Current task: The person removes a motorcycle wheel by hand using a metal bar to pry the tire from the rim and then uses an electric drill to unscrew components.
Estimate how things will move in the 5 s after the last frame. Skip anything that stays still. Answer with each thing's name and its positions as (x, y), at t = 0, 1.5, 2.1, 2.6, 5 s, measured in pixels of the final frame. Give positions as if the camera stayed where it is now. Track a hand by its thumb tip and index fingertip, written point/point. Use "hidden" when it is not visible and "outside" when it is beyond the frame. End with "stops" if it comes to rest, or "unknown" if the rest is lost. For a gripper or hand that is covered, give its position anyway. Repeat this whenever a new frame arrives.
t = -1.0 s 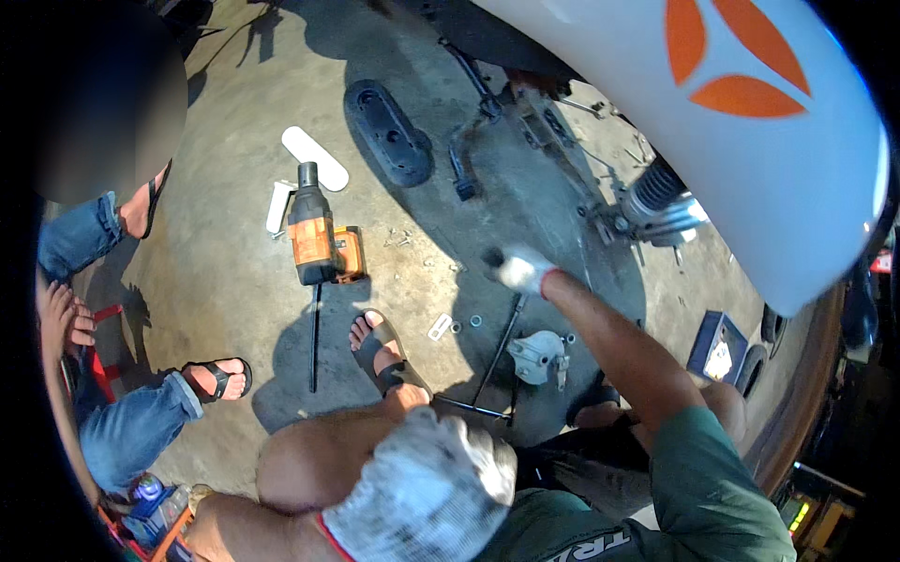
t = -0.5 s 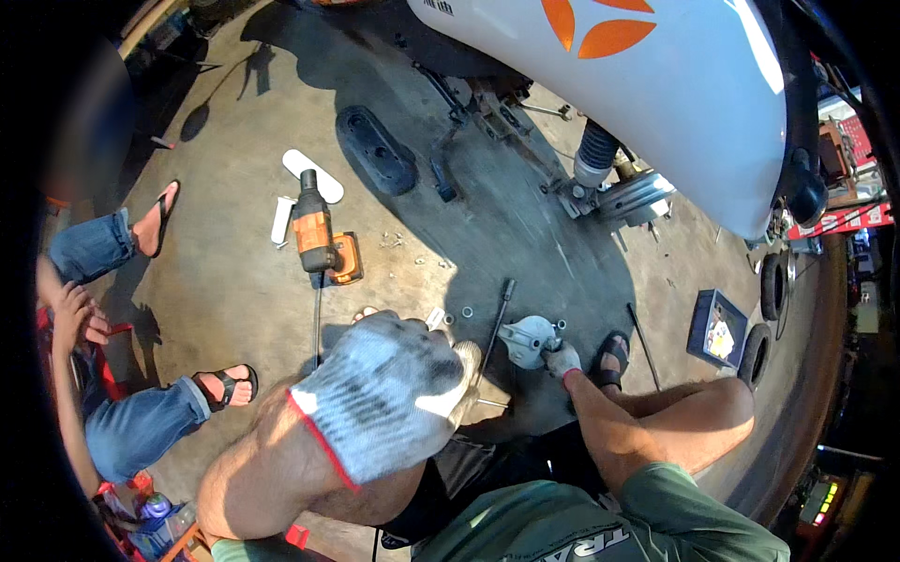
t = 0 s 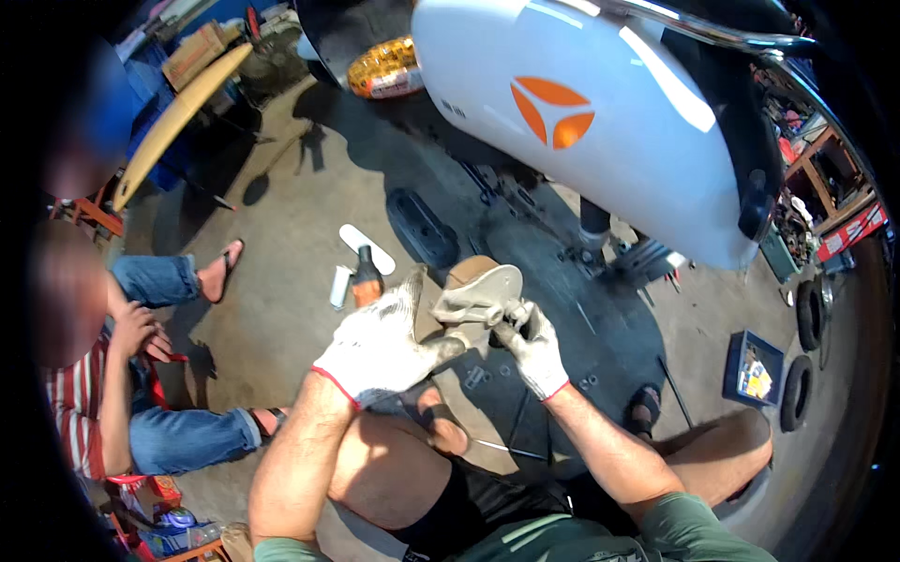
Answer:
grey metal drum brake plate: (478, 298) (274, 348) (330, 365) (360, 369) hidden
tire in yellow spotted wrapping: (385, 67) (385, 67) (385, 67) (385, 67) (368, 7)
left hand: (446, 346)/(408, 290) (279, 367)/(257, 358) (332, 374)/(325, 377) (348, 374)/(364, 378) (389, 68)/(362, 52)
right hand: (488, 328)/(497, 315) (552, 353)/(556, 334) (551, 353)/(549, 343) (548, 373)/(544, 362) (616, 24)/outside

